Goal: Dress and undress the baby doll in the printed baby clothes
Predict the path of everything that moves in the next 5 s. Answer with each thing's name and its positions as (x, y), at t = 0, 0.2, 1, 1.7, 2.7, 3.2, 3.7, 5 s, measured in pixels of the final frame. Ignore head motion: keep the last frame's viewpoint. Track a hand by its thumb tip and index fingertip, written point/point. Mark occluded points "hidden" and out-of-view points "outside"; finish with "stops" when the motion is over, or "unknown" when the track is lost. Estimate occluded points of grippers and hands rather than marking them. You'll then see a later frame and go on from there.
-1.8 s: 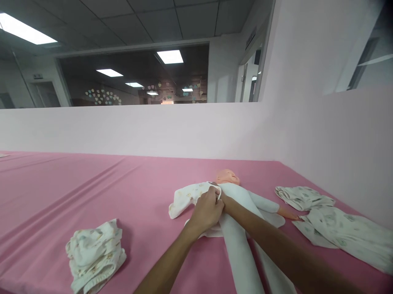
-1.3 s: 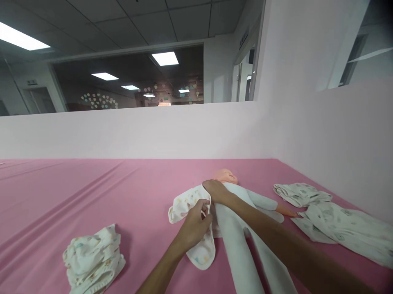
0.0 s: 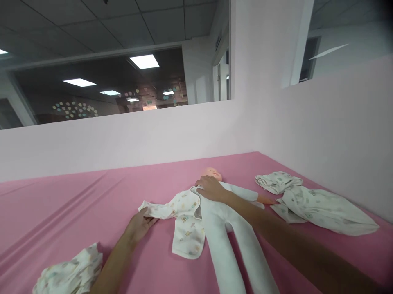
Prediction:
white printed baby shirt: (185, 216) (187, 215) (191, 200) (234, 204) (238, 212) (237, 209) stops
baby doll with white cloth body: (220, 208) (220, 208) (220, 209) (208, 209) (209, 209) (210, 209) (208, 209) (207, 207)
left hand: (152, 208)/(154, 205) (155, 210)/(156, 207) (242, 193)/(244, 183) (228, 194)/(234, 189) (246, 190)/(247, 180) (251, 182)/(242, 185) (249, 190)/(239, 193) (242, 199)/(238, 194)
right hand: (199, 189)/(196, 188) (220, 187)/(217, 187) (254, 210)/(255, 209) (289, 185)/(285, 187) (229, 192)/(230, 189) (243, 185)/(245, 189) (250, 186)/(250, 185) (242, 185)/(240, 185)

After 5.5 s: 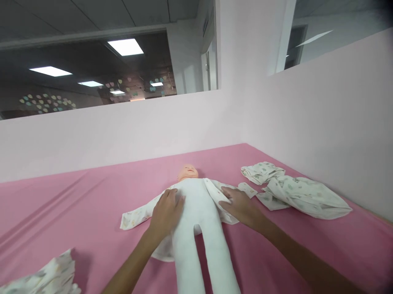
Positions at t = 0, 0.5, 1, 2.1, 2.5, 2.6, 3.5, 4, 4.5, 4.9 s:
white printed baby shirt: (212, 196) (212, 197) (191, 197) (192, 200) (194, 202) stops
left hand: (183, 197)/(180, 194) (169, 201)/(166, 211) (183, 193)/(185, 187) (179, 178)/(183, 179) (183, 180)/(188, 180) (184, 181)/(189, 180) (186, 181)/(189, 176) (186, 182)/(190, 178) (187, 181)/(189, 183) (190, 180)/(191, 180)
right hand: (224, 203)/(222, 203) (219, 202)/(231, 207) (200, 205)/(207, 211) (192, 172)/(190, 179) (193, 175)/(190, 180) (192, 176)/(189, 181) (191, 180)/(188, 181) (192, 182)/(188, 183) (194, 179)/(191, 180) (194, 178)/(191, 181)

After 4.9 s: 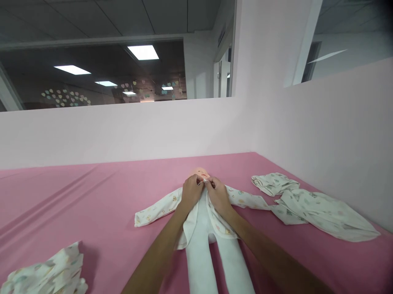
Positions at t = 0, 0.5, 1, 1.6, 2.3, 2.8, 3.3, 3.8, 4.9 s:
white printed baby shirt: (208, 208) (207, 208) (208, 208) (207, 209) (207, 209) (207, 209) (207, 210) (205, 209) (197, 210)
right hand: (207, 181)/(204, 183) (207, 181)/(204, 183) (207, 181)/(204, 182) (205, 182)/(202, 182) (204, 187)/(197, 184) (204, 183)/(200, 180) (202, 186)/(198, 189) (203, 190)/(196, 187) (203, 192)/(199, 186)

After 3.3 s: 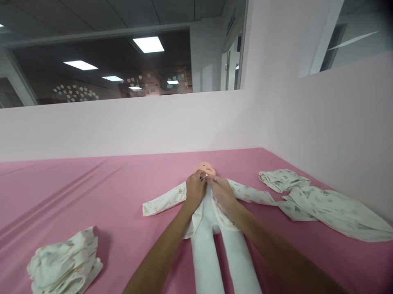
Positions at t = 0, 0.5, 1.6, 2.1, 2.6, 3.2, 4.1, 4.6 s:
white printed baby shirt: (212, 203) (210, 202) (202, 202) (202, 203) (204, 201) (201, 199) (202, 195) (206, 192)
left hand: (205, 179)/(208, 176) (206, 178)/(209, 176) (201, 179)/(203, 173) (203, 180)/(201, 173) (202, 181)/(204, 180) (194, 190)/(195, 191) (194, 186)/(197, 187) (202, 189)/(204, 191)
right hand: (207, 179)/(203, 182) (209, 183)/(201, 180) (209, 186)/(205, 179) (209, 185)/(204, 180) (212, 186)/(206, 182) (219, 192)/(213, 189) (218, 189)/(213, 189) (212, 182)/(207, 183)

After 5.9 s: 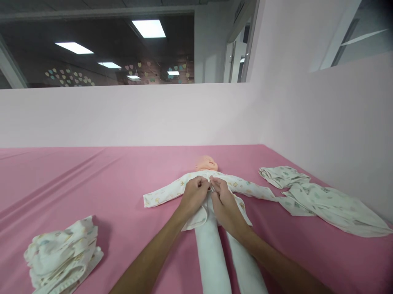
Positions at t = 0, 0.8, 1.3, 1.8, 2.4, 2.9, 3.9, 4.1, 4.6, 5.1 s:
left hand: (208, 184)/(206, 191) (209, 184)/(207, 190) (208, 183)/(209, 187) (201, 199)/(202, 200) (217, 194)/(217, 199) (219, 193)/(218, 200) (215, 196)/(218, 203) (220, 202)/(216, 205) (220, 197)/(218, 205) (219, 195)/(216, 203)
right hand: (214, 194)/(211, 179) (214, 194)/(212, 178) (215, 194)/(210, 181) (225, 198)/(224, 204) (226, 189)/(224, 198) (229, 191)/(229, 203) (224, 195)/(224, 201) (223, 195)/(223, 200) (223, 201)/(224, 203) (224, 202)/(221, 200)

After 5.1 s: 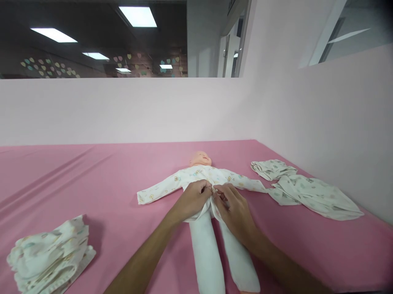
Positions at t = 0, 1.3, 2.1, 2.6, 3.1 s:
white printed baby shirt: (205, 181) (206, 188) (200, 184) (200, 173) (197, 174)
left hand: (211, 189)/(209, 197) (202, 191)/(197, 200) (175, 208)/(178, 215) (173, 187)/(175, 190) (167, 199)/(174, 194)
right hand: (217, 195)/(213, 193) (212, 219)/(210, 200) (226, 184)/(224, 189) (224, 177)/(226, 180) (232, 178)/(229, 182)

